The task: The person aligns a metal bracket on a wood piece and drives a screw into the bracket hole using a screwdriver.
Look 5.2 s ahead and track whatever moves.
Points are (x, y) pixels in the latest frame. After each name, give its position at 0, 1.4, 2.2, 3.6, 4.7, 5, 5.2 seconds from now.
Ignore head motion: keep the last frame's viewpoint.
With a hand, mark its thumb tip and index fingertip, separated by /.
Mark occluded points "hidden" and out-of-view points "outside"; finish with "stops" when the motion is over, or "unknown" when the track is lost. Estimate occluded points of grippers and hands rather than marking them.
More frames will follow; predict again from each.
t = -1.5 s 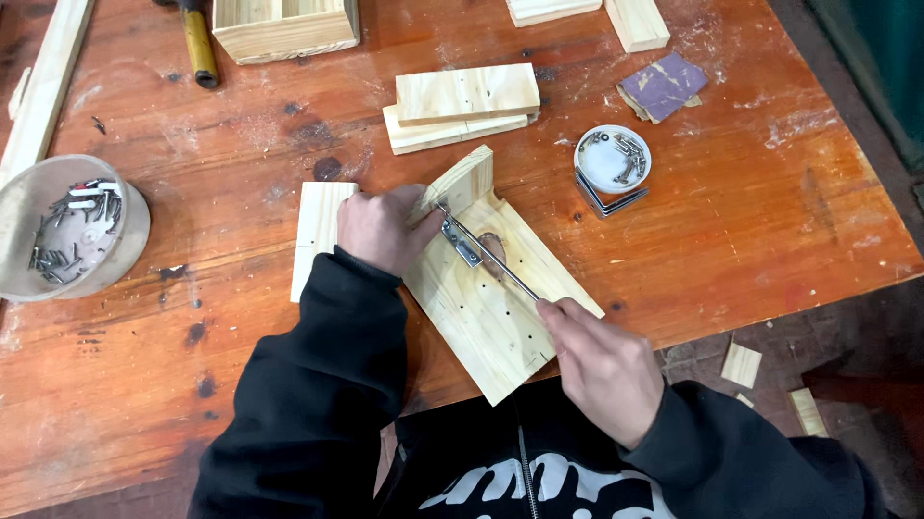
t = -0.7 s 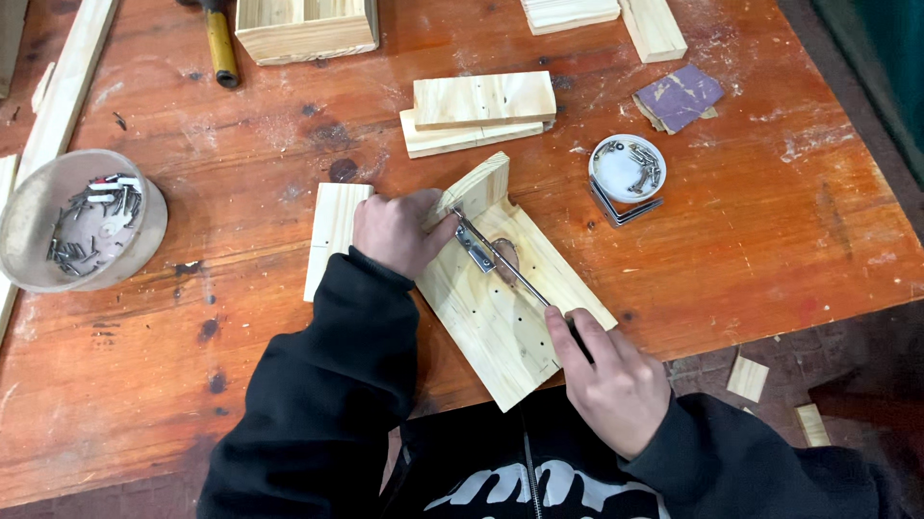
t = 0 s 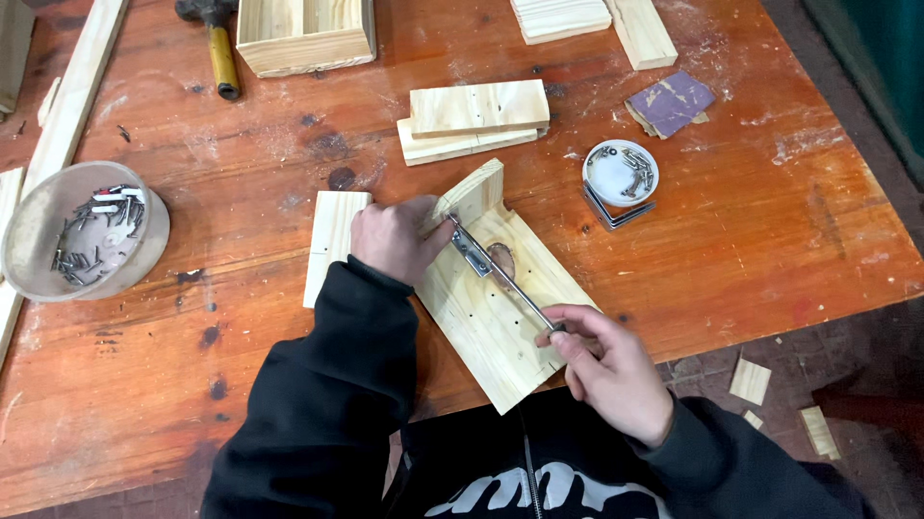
screwdriver with black and green handle: (534, 308) (528, 302) (531, 310) (516, 324) (611, 244) stops
left hand: (451, 220)/(425, 225) (450, 222)/(428, 217) (450, 224)/(428, 223) (449, 223)/(427, 224) (412, 270)/(404, 217) stops
right hand: (557, 339)/(543, 317) (583, 353)/(538, 307) (554, 324)/(530, 307) (536, 351)/(517, 322) (605, 271)/(610, 248) (537, 383)/(531, 296) (538, 387)/(535, 301)

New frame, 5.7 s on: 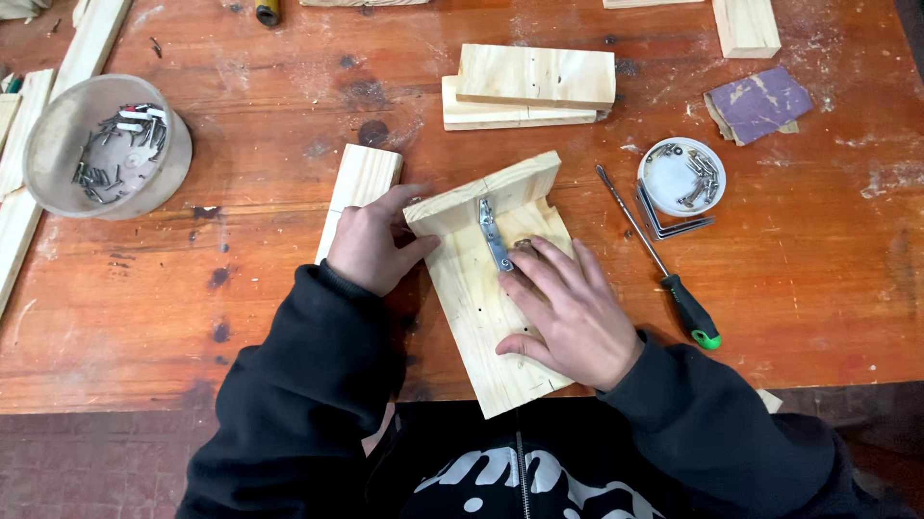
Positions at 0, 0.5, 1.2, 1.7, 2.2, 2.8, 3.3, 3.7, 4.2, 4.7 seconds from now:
L-shaped wooden assembly with attached bracket: (505, 284) (504, 283) (502, 277) (499, 265) (502, 263) (494, 264) stops
small pine board with two holes and dark-streaked edge: (357, 193) (357, 193) (357, 193) (357, 193) (357, 193) (357, 193) (349, 214) (328, 223) (446, 272) (542, 348)
left hand: (436, 243)/(432, 190) (436, 235)/(432, 205) (433, 242)/(425, 189) (480, 296)/(475, 282) (521, 324)/(509, 309) (443, 280)/(437, 276) (371, 258)/(324, 211) (326, 282)/(273, 240) (411, 334)/(362, 267) (509, 393)/(492, 330)
right hand: (493, 353)/(498, 275) (497, 335)/(498, 273) (548, 394)/(551, 332) (547, 384)/(556, 332) (563, 363)/(566, 332) (559, 364)/(548, 317) (537, 372)/(527, 316) (534, 359)/(522, 300) (554, 336)/(561, 251) (590, 331)/(594, 289)

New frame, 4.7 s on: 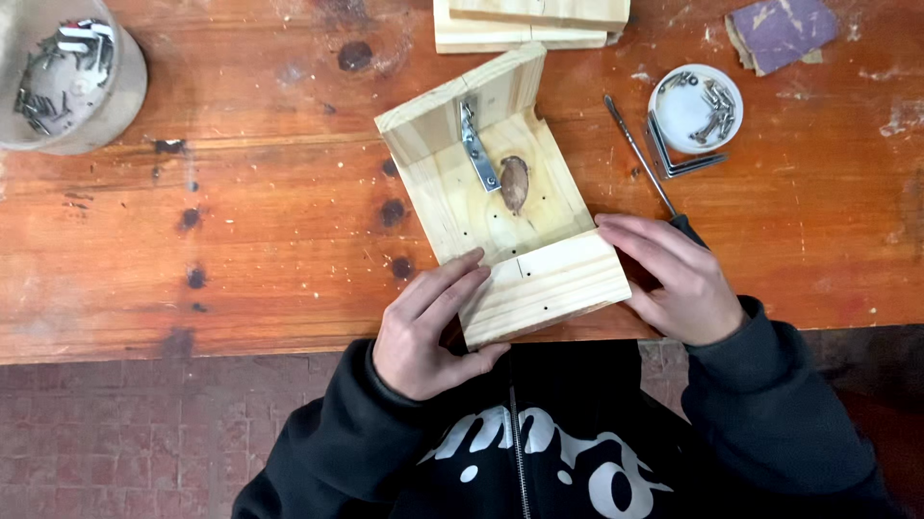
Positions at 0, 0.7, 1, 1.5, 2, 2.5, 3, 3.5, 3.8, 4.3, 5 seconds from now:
small pine board with two holes and dark-streaked edge: (543, 288) (540, 289) (564, 310) (542, 309) (535, 300) (545, 308) (550, 302) (549, 302) (548, 303) (549, 304) (590, 279)
left hand: (506, 337)/(490, 271) (504, 330)/(469, 261) (513, 346)/(484, 263) (501, 302)/(487, 256) (492, 332)/(486, 306) (477, 337)/(472, 302) (483, 337)/(470, 305) (482, 334)/(475, 317) (484, 336)/(475, 321) (482, 334)/(477, 317) (526, 294)/(523, 289)
right hand: (591, 273)/(598, 227) (598, 290)/(587, 245) (603, 320)/(627, 226) (567, 305)/(567, 300) (557, 303)/(559, 266) (606, 281)/(604, 260) (618, 272)/(611, 260) (612, 277)/(610, 261) (609, 275)/(608, 259) (614, 280)/(609, 261) (593, 328)/(620, 199)

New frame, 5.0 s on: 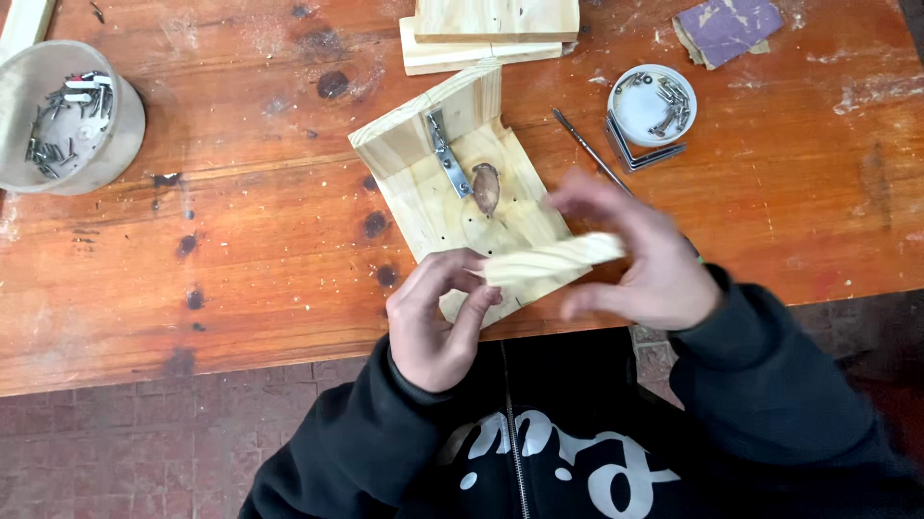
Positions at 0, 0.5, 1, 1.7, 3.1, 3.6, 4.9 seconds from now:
L-shaped wooden assembly with attached bracket: (465, 199) (465, 199) (465, 199) (465, 199) (455, 197) (439, 183) (458, 219)
small pine board with two holes and dark-streaked edge: (549, 261) (516, 293) (528, 296) (529, 298) (547, 270) (549, 225) (575, 147)
left hand: (493, 282)/(490, 277) (462, 323)/(443, 303) (463, 333)/(459, 316) (468, 332)/(456, 305) (497, 324)/(482, 304) (534, 311)/(494, 258) (349, 292)/(299, 206)
right hand: (559, 309)/(568, 184) (584, 264)/(578, 252) (584, 268)/(576, 251) (580, 262)/(578, 250) (592, 232)/(589, 193) (529, 323)/(574, 225) (572, 227)/(609, 169)

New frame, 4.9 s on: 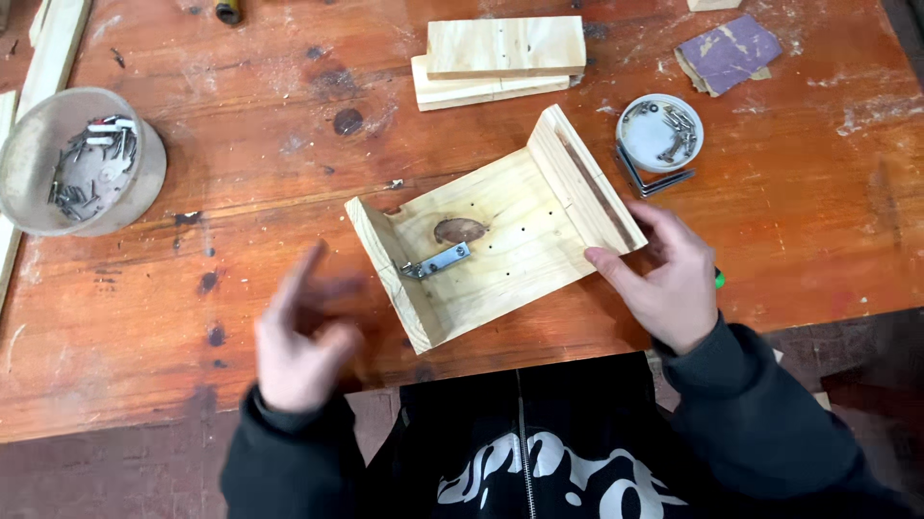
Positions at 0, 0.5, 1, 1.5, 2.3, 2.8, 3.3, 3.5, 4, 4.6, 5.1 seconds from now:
L-shaped wooden assembly with attached bracket: (474, 251) (466, 253) (490, 260) (494, 269) (499, 261) (478, 252) stops
small pine board with two holes and dark-streaked edge: (585, 180) (565, 183) (483, 143) (473, 151) (457, 148) (453, 140) stops
left hand: (370, 326)/(320, 243) (395, 252)/(381, 215) (400, 351)/(410, 301) (445, 205)/(426, 149) (428, 188)/(412, 162) (420, 178)/(405, 144) (421, 173)/(402, 131) stops
right hand: (585, 257)/(619, 200) (584, 251)/(604, 256) (546, 156)/(554, 145) (532, 153)/(542, 150) (517, 152)/(517, 143) (512, 146)/(515, 137) (510, 146)/(513, 137) (510, 145)/(513, 136) (512, 145)/(511, 133) stops

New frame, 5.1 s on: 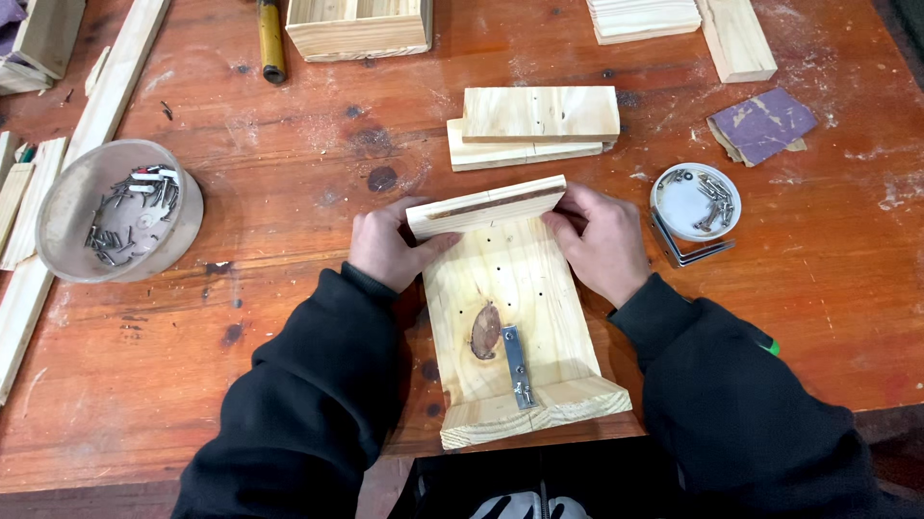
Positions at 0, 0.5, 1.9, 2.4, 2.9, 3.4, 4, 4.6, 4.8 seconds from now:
metal L-shaped bracket: (683, 254) (683, 254) (683, 254) (683, 254) (687, 250) (675, 260) (619, 257) (499, 284) (500, 292)
left hand: (459, 235)/(439, 198) (458, 234)/(439, 199) (456, 237)/(439, 197) (460, 276)/(454, 247) (613, 335)/(615, 295) (616, 335)/(621, 297) (615, 304)/(606, 260) (509, 259)/(519, 251) (521, 279)/(524, 263)
right hand: (548, 213)/(546, 197) (549, 214)/(547, 195) (551, 213)/(548, 184) (674, 272)/(680, 247) (697, 266)/(686, 249) (689, 268)/(677, 256) (618, 280)/(610, 284) (509, 278)/(505, 254) (496, 266)/(488, 252)

